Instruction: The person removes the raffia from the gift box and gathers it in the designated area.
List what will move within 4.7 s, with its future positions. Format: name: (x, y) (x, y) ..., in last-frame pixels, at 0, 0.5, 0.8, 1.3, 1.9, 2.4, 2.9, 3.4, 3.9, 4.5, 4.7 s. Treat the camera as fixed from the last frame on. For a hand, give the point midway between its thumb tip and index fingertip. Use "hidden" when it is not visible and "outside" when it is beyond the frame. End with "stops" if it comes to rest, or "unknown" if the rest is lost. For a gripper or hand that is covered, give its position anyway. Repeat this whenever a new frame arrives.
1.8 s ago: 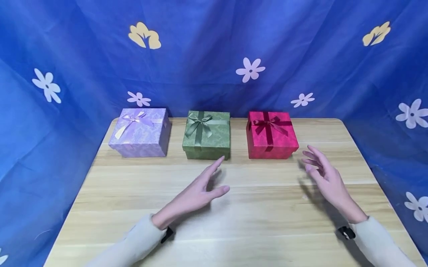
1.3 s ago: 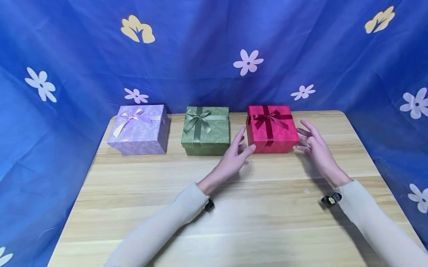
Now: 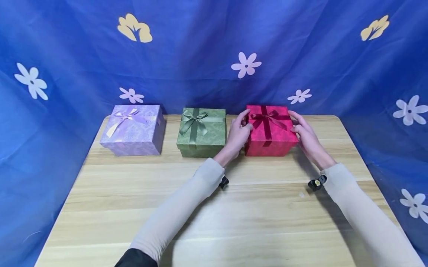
red gift box lid: (272, 125) (274, 121) (276, 123) (276, 131) (283, 136) (288, 164) (276, 171) (272, 175) stops
left hand: (239, 117) (241, 112) (242, 121) (242, 130) (243, 138) (246, 152) (243, 169) (242, 174) (241, 173) (241, 141) (241, 138)
right hand: (281, 118) (283, 116) (288, 118) (287, 134) (294, 142) (301, 160) (292, 173) (284, 176) (282, 176) (274, 133) (262, 124)

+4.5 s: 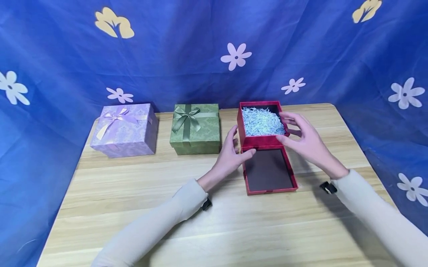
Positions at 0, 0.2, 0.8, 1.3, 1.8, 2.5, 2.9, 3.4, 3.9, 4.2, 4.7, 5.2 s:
clump of light blue raffia: (261, 122) (261, 122) (253, 122) (252, 122) (254, 122) (262, 117) (275, 109) (308, 99) (318, 108) (313, 113) (309, 115) (307, 115)
left hand: (235, 136) (236, 132) (239, 127) (239, 124) (238, 125) (236, 129) (238, 129) (239, 123) stops
right hand: (268, 125) (256, 117) (240, 121) (233, 122) (236, 123) (249, 105) (265, 94) (304, 81) (309, 92) (301, 99) (294, 103) (301, 98)

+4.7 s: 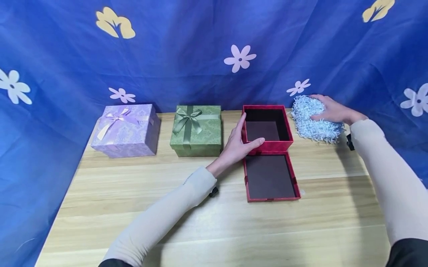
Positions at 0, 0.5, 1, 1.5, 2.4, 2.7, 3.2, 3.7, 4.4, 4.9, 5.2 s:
green gift box lid: (197, 126) (197, 126) (197, 126) (197, 126) (197, 126) (197, 126) (196, 126) (196, 126) (194, 117) (195, 121) (201, 124)
left hand: (243, 125) (241, 126) (239, 119) (216, 111) (164, 112) (161, 116) (166, 120) (166, 120) (158, 104) (159, 118) (164, 125)
right hand: (299, 105) (307, 101) (309, 105) (292, 110) (234, 115) (218, 119) (204, 121) (204, 121) (205, 111) (212, 121) (218, 124)

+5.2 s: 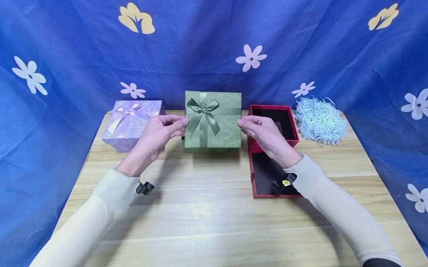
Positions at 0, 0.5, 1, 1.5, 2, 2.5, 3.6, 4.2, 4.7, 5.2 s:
green gift box lid: (213, 120) (217, 123) (213, 129) (208, 150) (209, 169) (203, 173) stops
clump of light blue raffia: hidden hidden hidden (205, 124) (205, 124) (205, 124) (205, 124) (205, 124) (196, 121) (193, 123)
left hand: (176, 120) (179, 123) (170, 131) (165, 138) (170, 166) (166, 175) (168, 152) (174, 133) (177, 131) (179, 127)
right hand: (228, 121) (234, 125) (233, 133) (230, 150) (225, 167) (215, 177) (213, 141) (191, 115) (186, 117) (182, 123)

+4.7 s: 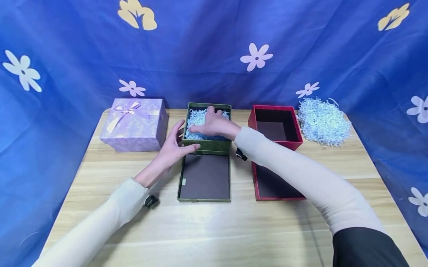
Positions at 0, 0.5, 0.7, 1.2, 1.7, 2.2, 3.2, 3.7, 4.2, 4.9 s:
clump of light blue raffia: (199, 123) (196, 125) (195, 125) (196, 125) (196, 123) (195, 121) (203, 115) (210, 107) (231, 103) (275, 109)
left hand: (178, 132) (181, 128) (181, 128) (182, 128) (182, 129) (180, 131) (178, 133) (179, 128) (181, 122) (183, 122)
right hand: (188, 118) (184, 123) (182, 123) (182, 125) (182, 122) (182, 119) (190, 99) (198, 88) (221, 82) (268, 87)

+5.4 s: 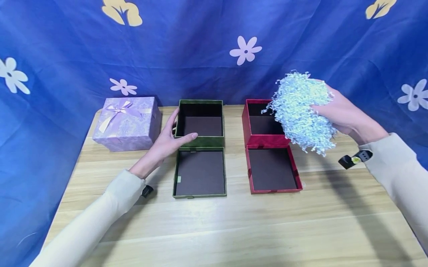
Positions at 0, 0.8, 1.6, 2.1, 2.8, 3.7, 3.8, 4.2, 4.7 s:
clump of light blue raffia: (303, 113) (346, 133) (330, 145) (327, 153) stops
left hand: (174, 120) (174, 120) (174, 120) (173, 121) (168, 121) (141, 113) (135, 113) (108, 115) (84, 117)
right hand: (294, 94) (334, 120) (315, 136) (318, 135) (325, 131) (305, 120) (296, 119) (259, 112) (211, 109)

